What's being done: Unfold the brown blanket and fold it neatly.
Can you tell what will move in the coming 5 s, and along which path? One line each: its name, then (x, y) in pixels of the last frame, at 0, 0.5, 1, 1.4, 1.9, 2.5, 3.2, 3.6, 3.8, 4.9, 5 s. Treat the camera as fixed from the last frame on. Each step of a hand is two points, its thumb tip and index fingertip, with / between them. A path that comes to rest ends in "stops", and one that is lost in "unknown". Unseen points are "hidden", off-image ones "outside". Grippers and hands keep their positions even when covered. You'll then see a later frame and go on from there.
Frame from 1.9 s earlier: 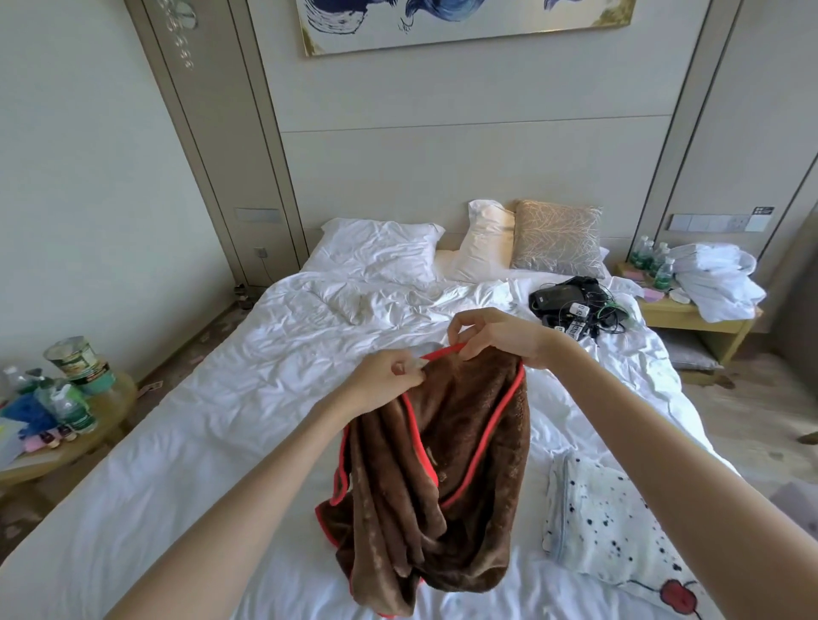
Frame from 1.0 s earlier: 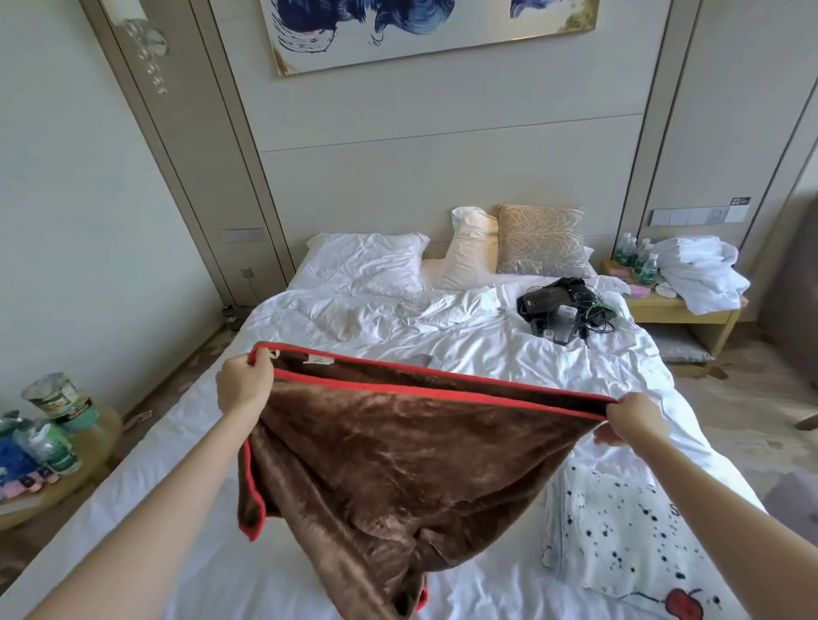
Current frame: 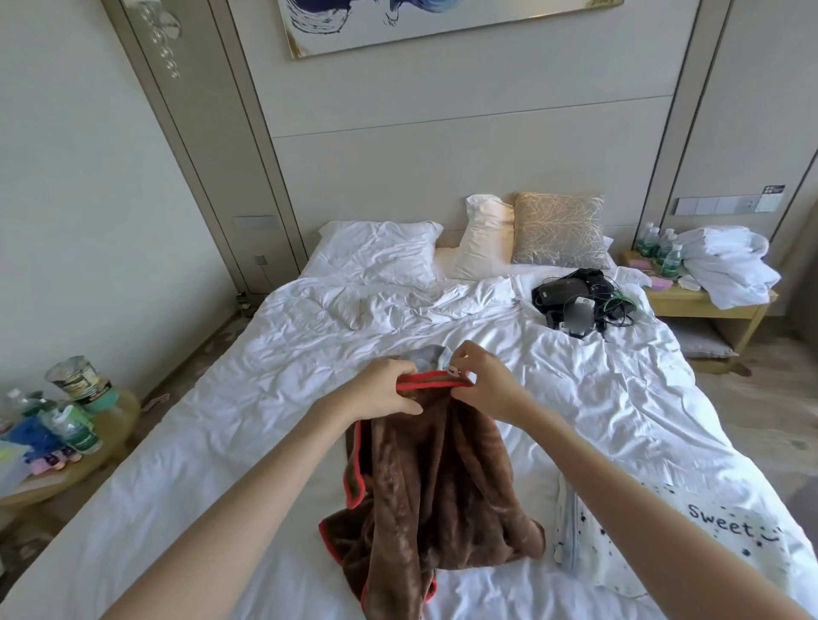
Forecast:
brown plush blanket with red trim: (428, 492) (441, 473) (429, 492) (450, 478) (439, 488) (440, 509) (434, 501) (426, 490) (419, 492) (447, 470) (446, 470)
left hand: (421, 411)/(412, 395) (385, 396)/(379, 398) (438, 371)/(438, 377) (406, 375)/(413, 375) (421, 338)/(444, 370) (468, 423)/(469, 420) (446, 406)/(457, 408) (440, 378)/(438, 377) (432, 380)/(418, 362) (450, 365)/(439, 345) (462, 374)/(454, 358)
right hand: (456, 392)/(457, 387) (523, 364)/(528, 355) (440, 394)/(435, 368) (474, 363)/(469, 364) (433, 388)/(447, 351) (477, 416)/(476, 406) (462, 394)/(462, 397) (451, 378)/(458, 382) (443, 400)/(452, 391) (460, 355)/(461, 360) (448, 348)/(447, 355)

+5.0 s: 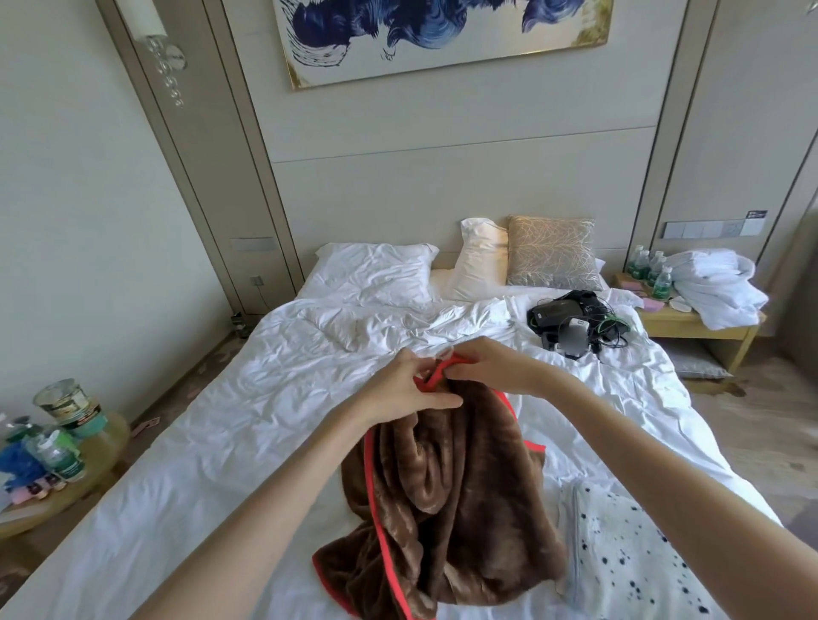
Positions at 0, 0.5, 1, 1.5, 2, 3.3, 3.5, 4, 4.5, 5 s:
brown plush blanket with red trim: (445, 499) (431, 484) (439, 470) outside hidden outside outside outside outside outside
left hand: (460, 399)/(452, 383) (373, 319)/(382, 323) (312, 300)/(321, 315) unknown
right hand: (446, 373)/(445, 380) (497, 439)/(506, 433) (540, 363)/(528, 365) unknown

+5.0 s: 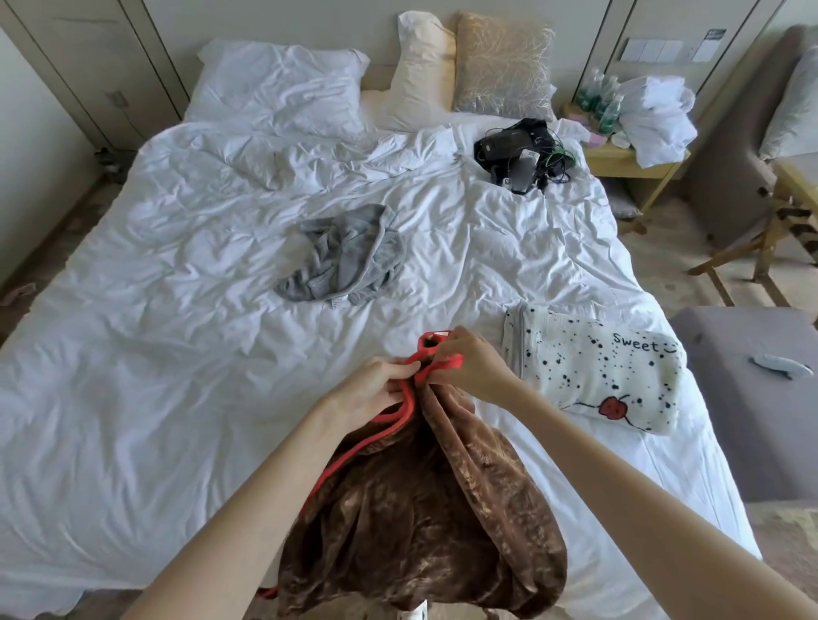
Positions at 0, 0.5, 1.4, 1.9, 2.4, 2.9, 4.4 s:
brown plush blanket with red trim: (422, 505) (410, 492) (379, 460) (392, 469) outside outside outside
left hand: (420, 369)/(435, 367) (418, 363)/(425, 364) (315, 318)/(320, 324) (293, 333)/(300, 335) (270, 482)/(278, 478) unknown
right hand: (421, 377)/(434, 373) (414, 361)/(421, 365) (470, 412)/(462, 392) (534, 373)/(530, 341) (703, 510)/(680, 509) outside unknown

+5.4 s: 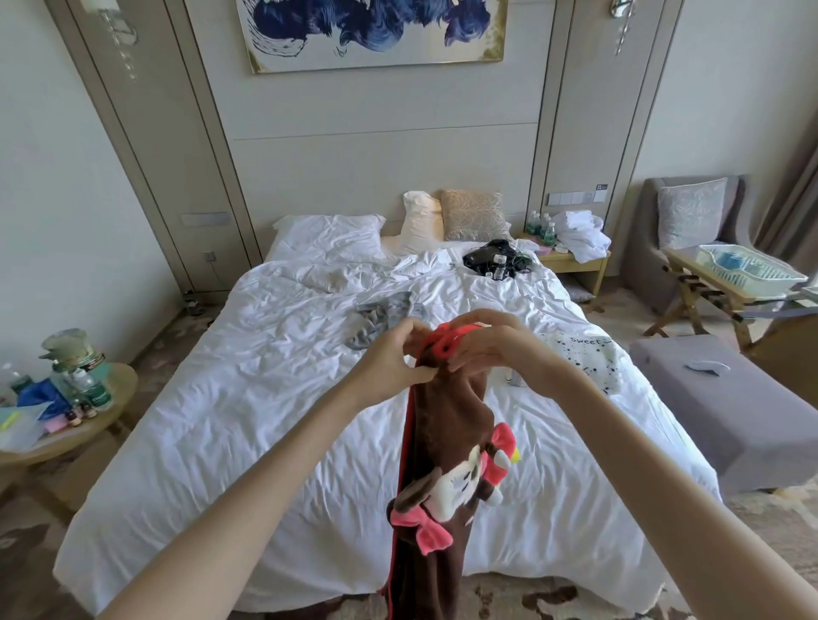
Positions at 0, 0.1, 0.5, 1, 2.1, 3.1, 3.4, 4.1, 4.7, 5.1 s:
brown plush blanket with red trim: (441, 486) (440, 481) (436, 472) (443, 417) (447, 150) (453, 367) (457, 399) (451, 387) (450, 405) (452, 417)
left hand: (434, 370)/(429, 341) (428, 356)/(428, 333) (399, 342)/(404, 324) (375, 266)/(380, 261) outside (430, 391)/(445, 380) (433, 448)/(451, 442) (439, 383)/(440, 374) (441, 393)/(435, 394) (441, 379)/(439, 379)
right hand: (472, 351)/(453, 338) (487, 356)/(467, 335) (507, 356)/(532, 345) (506, 252)/(492, 254) outside (505, 389)/(500, 386) (514, 442)/(509, 440) (493, 381)/(496, 372) (482, 392)/(483, 384) (472, 379)/(474, 379)

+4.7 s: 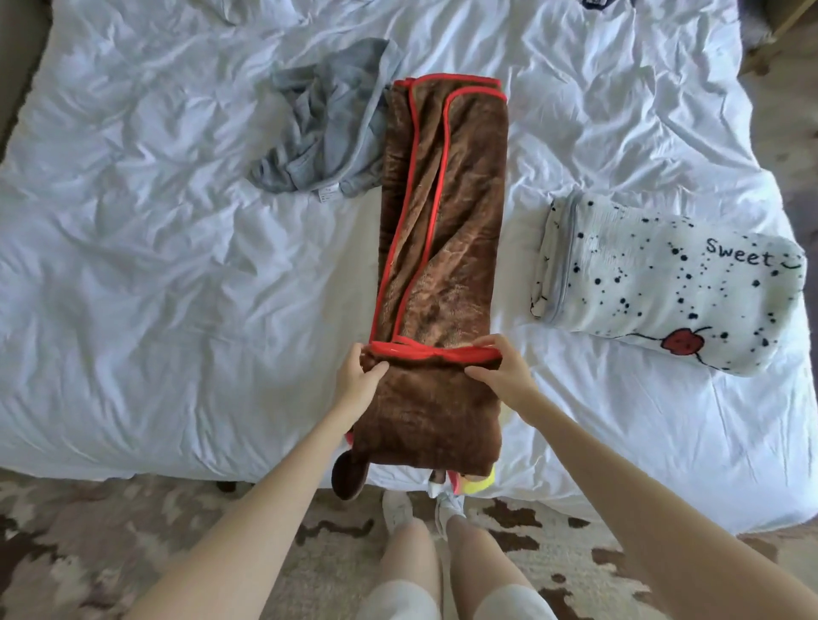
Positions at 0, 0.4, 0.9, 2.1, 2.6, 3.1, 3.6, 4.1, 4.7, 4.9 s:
brown plush blanket with red trim: (437, 281) (439, 296) (439, 296) (437, 259) (436, 268) (438, 302) (438, 363) (440, 373) (441, 366) (444, 367)
left hand: (386, 364)/(377, 359) (391, 331)/(394, 317) (426, 185)/(425, 180) (402, 84)/(400, 82) (404, 107)/(404, 86) (405, 147)/(397, 129) (389, 268)/(398, 257) (385, 277)/(397, 274) (401, 223)/(392, 192) (407, 233)/(380, 187)
right hand: (467, 373)/(476, 349) (456, 334)/(463, 319) (474, 184)/(466, 180) (473, 109)/(489, 105) (470, 99)/(479, 94) (492, 142)/(501, 112) (503, 277)/(491, 257) (489, 295)/(483, 282) (466, 218)/(471, 174) (466, 219)/(461, 205)

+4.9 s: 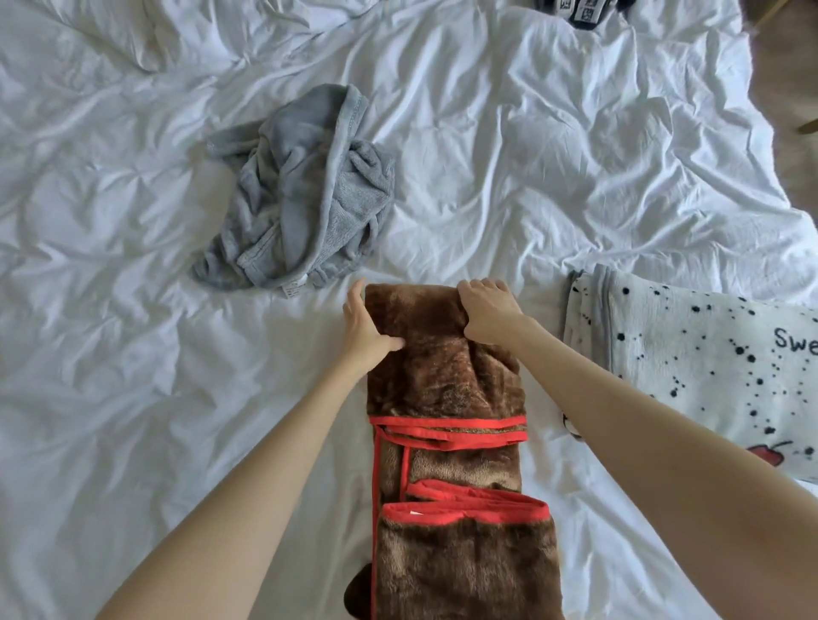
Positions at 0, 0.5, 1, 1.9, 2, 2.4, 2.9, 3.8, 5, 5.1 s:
brown plush blanket with red trim: (454, 454) (453, 416) (458, 490) (455, 483) (454, 479) (456, 481) (449, 500) (470, 459) (765, 339) outside
left hand: (402, 344)/(361, 284) (412, 307)/(392, 254) (352, 552)/(389, 504) (446, 479)/(438, 436) (445, 477)/(439, 433) (445, 479)/(440, 435) (408, 485)/(409, 446) (410, 438)/(393, 439) (701, 311)/(639, 286) (796, 302)/(725, 280)
right hand: (475, 321)/(465, 300) (525, 318)/(520, 284) (527, 564)/(509, 548) (491, 464)/(494, 421) (492, 461)/(496, 420) (491, 463)/(517, 420) (476, 503)/(484, 469) (517, 502)/(514, 498) outside/(815, 356) outside

